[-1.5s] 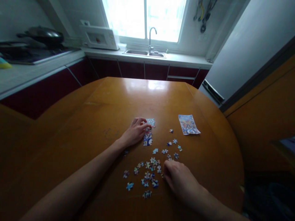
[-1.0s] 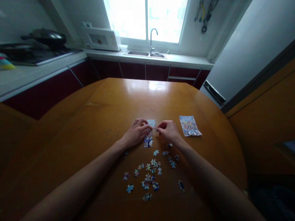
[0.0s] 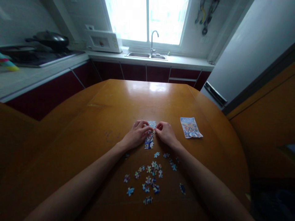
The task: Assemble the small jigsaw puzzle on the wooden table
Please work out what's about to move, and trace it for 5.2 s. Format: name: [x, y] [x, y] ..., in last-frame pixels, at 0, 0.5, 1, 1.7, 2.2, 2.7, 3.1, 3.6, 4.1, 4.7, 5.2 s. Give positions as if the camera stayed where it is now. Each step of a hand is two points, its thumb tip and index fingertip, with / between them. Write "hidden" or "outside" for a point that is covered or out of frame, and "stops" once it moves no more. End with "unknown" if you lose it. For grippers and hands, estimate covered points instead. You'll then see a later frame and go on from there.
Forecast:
left hand: [149, 132]/[153, 130] [148, 132]/[153, 130] [147, 132]/[154, 131] [146, 131]/[154, 132] [144, 131]/[153, 131] stops
right hand: [156, 129]/[156, 130] [158, 131]/[154, 132] [160, 129]/[155, 129] [158, 130]/[154, 131] [160, 128]/[155, 130] [160, 128]/[155, 130] [161, 128]/[156, 129] [165, 125]/[161, 124] [173, 118]/[169, 117] [171, 129]/[169, 128] [165, 161]/[160, 162]

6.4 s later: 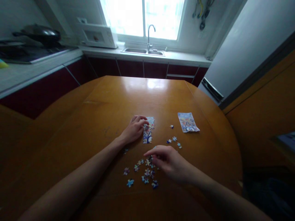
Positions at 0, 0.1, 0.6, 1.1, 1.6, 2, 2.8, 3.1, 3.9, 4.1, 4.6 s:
dark striped jigsaw piece: [151, 158] [152, 150] [157, 136] [154, 127] stops
left hand: [142, 126]/[148, 126] [142, 126]/[148, 125] [142, 126]/[148, 125] [144, 128]/[149, 131] [144, 128]/[149, 131] [144, 128]/[150, 130] [147, 129]/[149, 130] stops
right hand: [152, 161]/[144, 159] [152, 153]/[148, 151] [159, 135]/[159, 136] [155, 126]/[153, 126] [154, 128]/[151, 128] [154, 129]/[151, 128] [158, 128]/[155, 128] [156, 130]/[153, 131] [157, 128]/[153, 130] stops

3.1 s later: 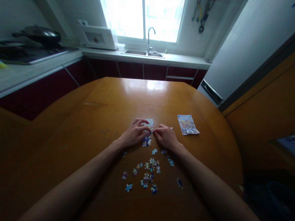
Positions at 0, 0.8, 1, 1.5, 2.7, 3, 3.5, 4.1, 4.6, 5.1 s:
pale multicolored jigsaw piece: [135, 171] [135, 171] [135, 171] [135, 171] [134, 171] [132, 168] [155, 134] [152, 132] stops
left hand: [147, 132]/[151, 133] [147, 132]/[151, 133] [148, 132]/[150, 133] [147, 131]/[151, 133] [142, 129]/[148, 125] [142, 128]/[149, 126] [148, 133]/[149, 134] stops
right hand: [156, 132]/[152, 133] [157, 131]/[152, 132] [160, 130]/[154, 131] [159, 131]/[153, 132] [137, 171]/[136, 170] [137, 172]/[134, 173] [157, 132]/[155, 133] [153, 133]/[152, 134] [156, 132]/[154, 133] [153, 135]/[151, 136]

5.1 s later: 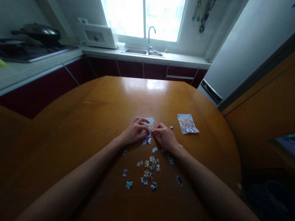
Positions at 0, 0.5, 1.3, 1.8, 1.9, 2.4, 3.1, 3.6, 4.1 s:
left hand: [148, 133]/[149, 134] [148, 133]/[149, 134] [149, 134]/[150, 134] [149, 136]/[151, 136] [149, 136]/[152, 136] [149, 135]/[152, 135] [147, 127]/[149, 127] [146, 125]/[147, 127] [146, 125]/[147, 127]
right hand: [153, 134]/[151, 134] [153, 134]/[150, 137] [156, 133]/[150, 135] [158, 132]/[152, 134] [156, 132]/[152, 135] [162, 128]/[157, 130] [169, 124]/[170, 121] stops

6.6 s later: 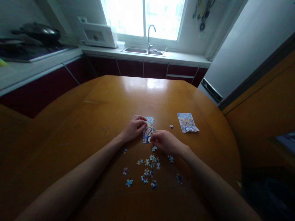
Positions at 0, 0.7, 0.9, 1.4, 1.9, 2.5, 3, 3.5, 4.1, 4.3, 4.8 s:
blue and white jigsaw piece: [144, 179] [144, 179] [144, 179] [142, 179] [152, 134] stops
left hand: [146, 125]/[147, 127] [146, 125]/[148, 127] [146, 124]/[147, 127] [146, 125]/[147, 127] [149, 133]/[149, 133] [149, 134]/[149, 134] [150, 136]/[150, 135] [150, 135]/[152, 135] [150, 136]/[151, 136] [148, 135]/[151, 136] [145, 132]/[151, 135]
right hand: [154, 143]/[151, 146] [156, 141]/[153, 145] [148, 163]/[148, 164] [142, 178]/[141, 177] [154, 132]/[151, 132] [152, 133]/[151, 135] [152, 133]/[154, 134] [153, 132]/[152, 134] [156, 133]/[152, 136] [156, 133]/[152, 135] [159, 130]/[155, 132]

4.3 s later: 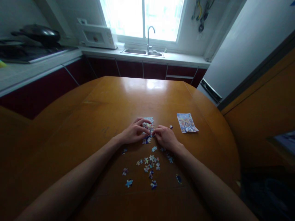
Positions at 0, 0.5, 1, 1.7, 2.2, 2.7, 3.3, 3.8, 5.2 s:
bright blue jigsaw piece: [129, 183] [129, 183] [129, 183] [128, 185] [151, 133] [154, 135] [152, 139] stops
left hand: [148, 135]/[151, 136] [144, 132]/[151, 136] [147, 131]/[151, 130] [147, 131]/[150, 132] [149, 135]/[150, 133] [148, 136]/[149, 136] [149, 137]/[149, 137] [149, 137]/[149, 138] [146, 129]/[153, 130]
right hand: [155, 134]/[152, 136] [159, 130]/[154, 133] [164, 125]/[160, 127] [129, 188]/[129, 184] [150, 132]/[147, 130] [155, 133]/[153, 133] [154, 137]/[152, 138] [158, 129]/[156, 130] [164, 128]/[160, 128]

